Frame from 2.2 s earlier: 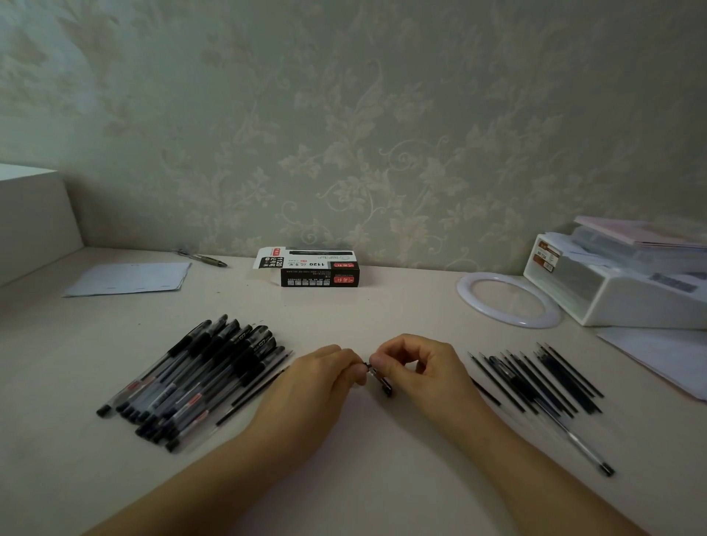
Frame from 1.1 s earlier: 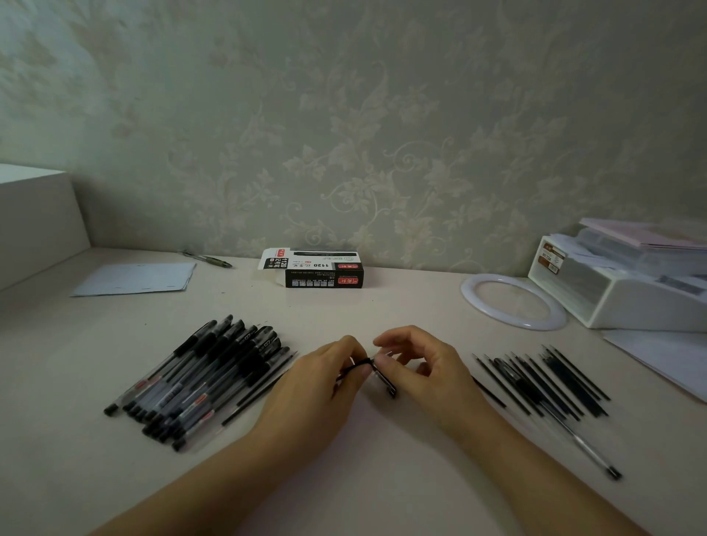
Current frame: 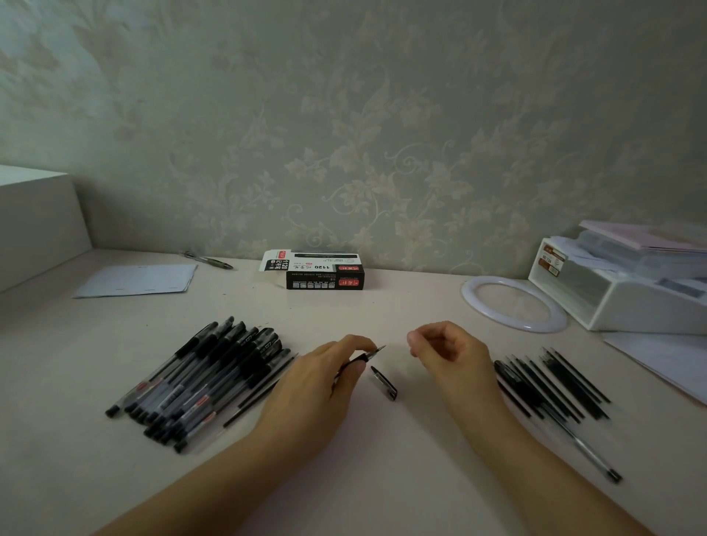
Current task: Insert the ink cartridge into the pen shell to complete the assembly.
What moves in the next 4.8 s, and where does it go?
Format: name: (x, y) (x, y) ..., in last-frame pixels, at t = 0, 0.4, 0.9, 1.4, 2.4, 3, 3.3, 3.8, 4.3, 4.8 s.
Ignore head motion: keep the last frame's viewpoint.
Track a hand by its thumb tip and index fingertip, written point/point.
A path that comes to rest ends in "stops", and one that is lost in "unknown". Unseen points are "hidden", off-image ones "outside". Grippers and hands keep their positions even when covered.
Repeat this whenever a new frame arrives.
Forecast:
clear pen barrel with black grip: (353, 362) (353, 363) (354, 355) (358, 362) (281, 358) (353, 327) (369, 337) (352, 353) stops
black ink cartridge: (379, 349) (379, 351) (382, 340) (476, 343) (481, 384) (481, 384) (481, 384) hidden hidden hidden
black ink cartridge: (253, 402) (253, 402) (253, 402) (253, 402) hidden (370, 333) (387, 343) (429, 328) (423, 331) (420, 330)
left hand: (364, 360)/(379, 349) (365, 363)/(377, 350) (368, 357)/(374, 349) (371, 364)/(375, 362) (296, 360)/(281, 355) (368, 337)/(351, 334) (386, 347)/(373, 341) (357, 355)/(372, 350) stops
right hand: (409, 335)/(411, 341) (395, 371)/(387, 367) (380, 343)/(375, 344) (488, 300)/(482, 306) (424, 343)/(419, 339) (368, 357)/(365, 346) (360, 363)/(346, 368) (437, 320)/(421, 330) (431, 322)/(416, 331) (429, 320)/(417, 329)

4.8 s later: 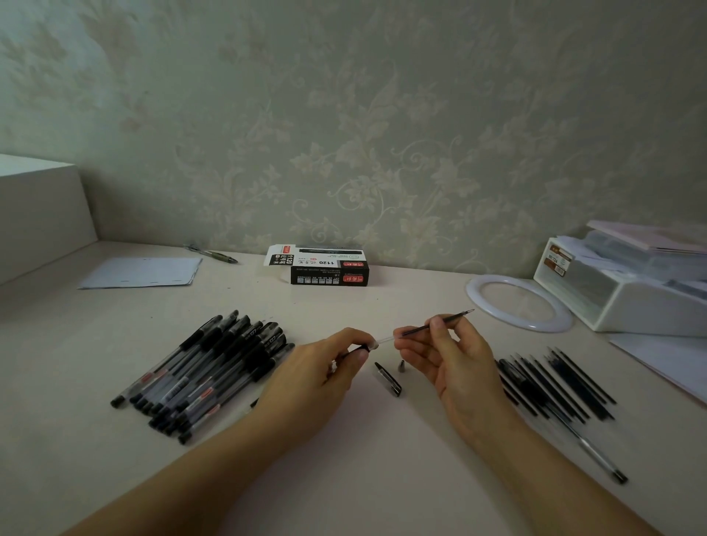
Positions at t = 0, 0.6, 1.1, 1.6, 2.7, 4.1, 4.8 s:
small metal pen tip cone: (402, 367) (402, 367) (402, 367) (402, 367) (402, 367) (381, 357) (379, 357)
black ink cartridge: (426, 327) (426, 324) (430, 315) (439, 313) (381, 338) (373, 357) hidden
left hand: (364, 352)/(377, 348) (364, 350)/(376, 346) (362, 350)/(376, 340) (373, 349)/(390, 339) (365, 351)/(375, 344) (367, 362)/(370, 351) (370, 361)/(374, 355)
right hand: (435, 317)/(422, 326) (433, 318)/(422, 323) (438, 305)/(431, 312) (453, 306)/(433, 310) (404, 331)/(401, 315) (381, 362)/(378, 353) (382, 344)/(381, 361)

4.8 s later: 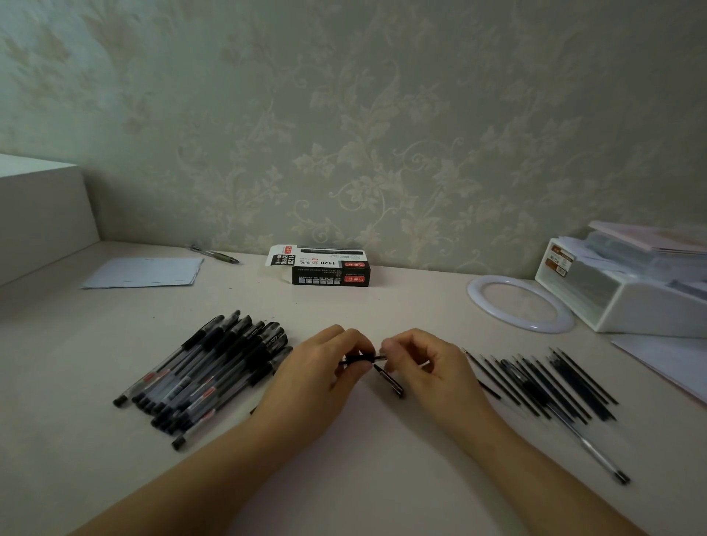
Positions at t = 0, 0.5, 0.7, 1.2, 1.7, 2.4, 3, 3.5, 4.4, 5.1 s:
clear pen barrel with black grip: (357, 358) (356, 357) (356, 357) (358, 356) (361, 356) (345, 343) (354, 361) (357, 364) (240, 323) hidden
pen cap with black clip: (391, 381) (391, 381) (391, 381) (391, 381) (391, 381) (390, 375) (391, 360) (388, 367) (252, 315) hidden
small metal pen tip cone: (381, 357) (377, 356) (377, 355) (379, 355) (382, 355) (371, 335) hidden hidden hidden hidden
left hand: (371, 361)/(375, 355) (371, 358)/(374, 353) (369, 360)/(375, 354) (373, 358)/(378, 348) (374, 363)/(379, 356) (356, 341)/(361, 337) (370, 364)/(366, 353) (372, 364)/(368, 365) (228, 321)/(230, 320) (368, 365)/(373, 351)
right hand: (383, 344)/(383, 361) (379, 356)/(379, 360) (379, 348)/(380, 353) (381, 351)/(381, 364) (382, 344)/(385, 369) (378, 374)/(391, 373) (379, 364)/(374, 359) (379, 367)/(372, 368) (390, 349)/(386, 354) (389, 352)/(383, 348)

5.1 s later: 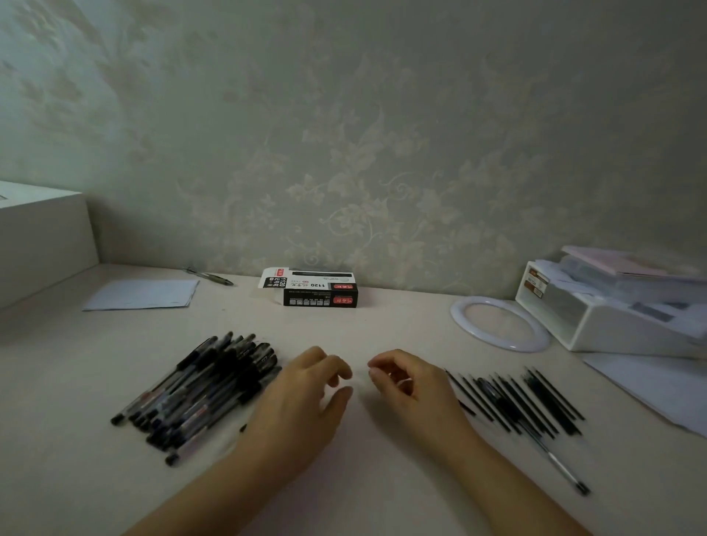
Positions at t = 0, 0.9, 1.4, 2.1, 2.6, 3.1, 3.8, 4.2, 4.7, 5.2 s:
clear pen barrel with black grip: (544, 449) (541, 447) (522, 439) (363, 369) (334, 385) (326, 379) (322, 373) (343, 381) stops
pen cap with black clip: (487, 390) (491, 385) (487, 377) (385, 355) (361, 375) (367, 362) (361, 383) stops
small metal pen tip cone: hidden hidden hidden hidden hidden (348, 370) (340, 367) (364, 379) (363, 376) (363, 374)
left hand: (351, 384)/(355, 371) (345, 387)/(355, 386) (345, 390)/(356, 388) (357, 370)/(351, 383) (356, 380)/(350, 387) (357, 374)/(309, 395) (326, 370)/(325, 368) (356, 381)/(361, 373) (354, 374)/(356, 380) (352, 375)/(354, 378)
right hand: (372, 372)/(366, 368) (490, 385)/(505, 390) (502, 380)/(507, 388) (378, 363)/(385, 349) (360, 370)/(356, 380) (378, 356)/(374, 367) (368, 388)/(367, 390) (361, 366)/(362, 379) stops

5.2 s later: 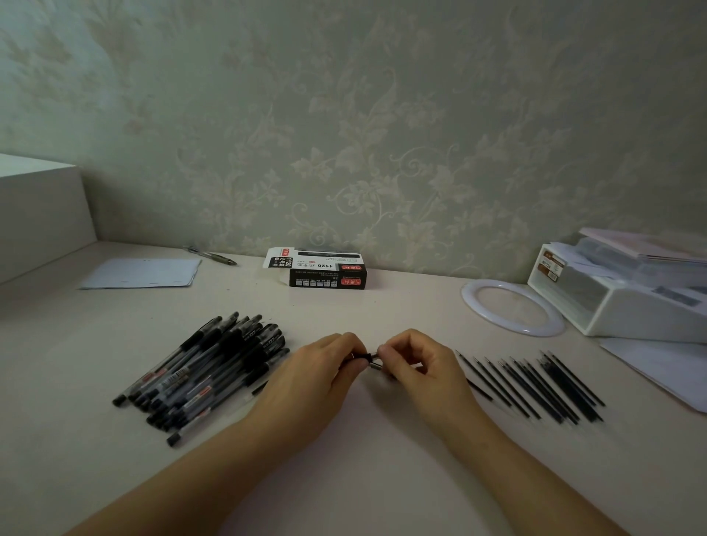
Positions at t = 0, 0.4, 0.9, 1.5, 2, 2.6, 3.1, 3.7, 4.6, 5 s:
clear pen barrel with black grip: (358, 357) (357, 357) (356, 357) (352, 353) (352, 354) (356, 347) (349, 347) (310, 340) (307, 340) (339, 341)
small metal pen tip cone: (377, 356) (377, 356) (376, 356) (405, 335) (409, 358) stops
black ink cartridge: hidden hidden hidden (376, 346) (376, 347) (391, 334) (447, 363) (436, 372) (418, 387) hidden
black ink cartridge: (260, 389) (260, 389) (260, 389) (260, 389) (260, 389) (260, 389) hidden hidden (323, 341) (362, 333)
left hand: (366, 357)/(366, 360) (365, 358)/(366, 360) (365, 358)/(366, 360) (360, 351)/(361, 354) (359, 352)/(360, 354) (365, 351)/(368, 346) (356, 349)/(357, 346) (327, 349)/(314, 337) (312, 339)/(296, 341) (348, 337)/(333, 338)
right hand: (378, 349)/(378, 359) (378, 347)/(378, 359) (377, 350)/(377, 361) (404, 334)/(402, 332) (407, 360)/(397, 351) (415, 323)/(405, 324) (445, 339)/(446, 345) (417, 341)/(413, 342) (410, 341)/(405, 343) (381, 342)/(386, 357)

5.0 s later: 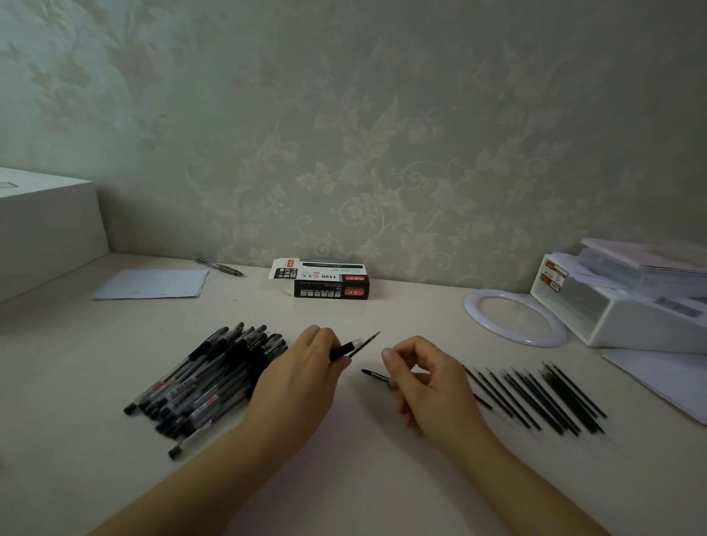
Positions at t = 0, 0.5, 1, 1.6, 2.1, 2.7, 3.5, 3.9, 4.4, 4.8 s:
clear pen barrel with black grip: (341, 351) (354, 361) (357, 359) (357, 359) (356, 369) (351, 362) (351, 369) stops
small metal pen tip cone: (409, 371) (409, 371) (409, 371) (409, 371) (409, 371) (409, 371) (397, 353) (384, 360) (379, 368) (377, 371)
black ink cartridge: (363, 345) (387, 359) (418, 348) (417, 349) (397, 355) (374, 350) (378, 361) (376, 364) hidden hidden
left hand: (350, 348)/(336, 349) (370, 366)/(362, 364) (359, 361)/(371, 355) (359, 359)/(371, 354) (365, 368)/(376, 360) (359, 359)/(369, 353) (364, 367)/(372, 359) (365, 368)/(375, 362) (368, 373)/(379, 365) (369, 377)/(377, 369)
right hand: (383, 353)/(387, 368) (403, 343)/(395, 353) (448, 332)/(433, 343) (447, 332)/(432, 343) (422, 335)/(406, 347) (416, 349)/(414, 348) (397, 353)/(395, 354) (388, 363)/(384, 361) (383, 368)/(378, 362) (381, 373)/(378, 366)

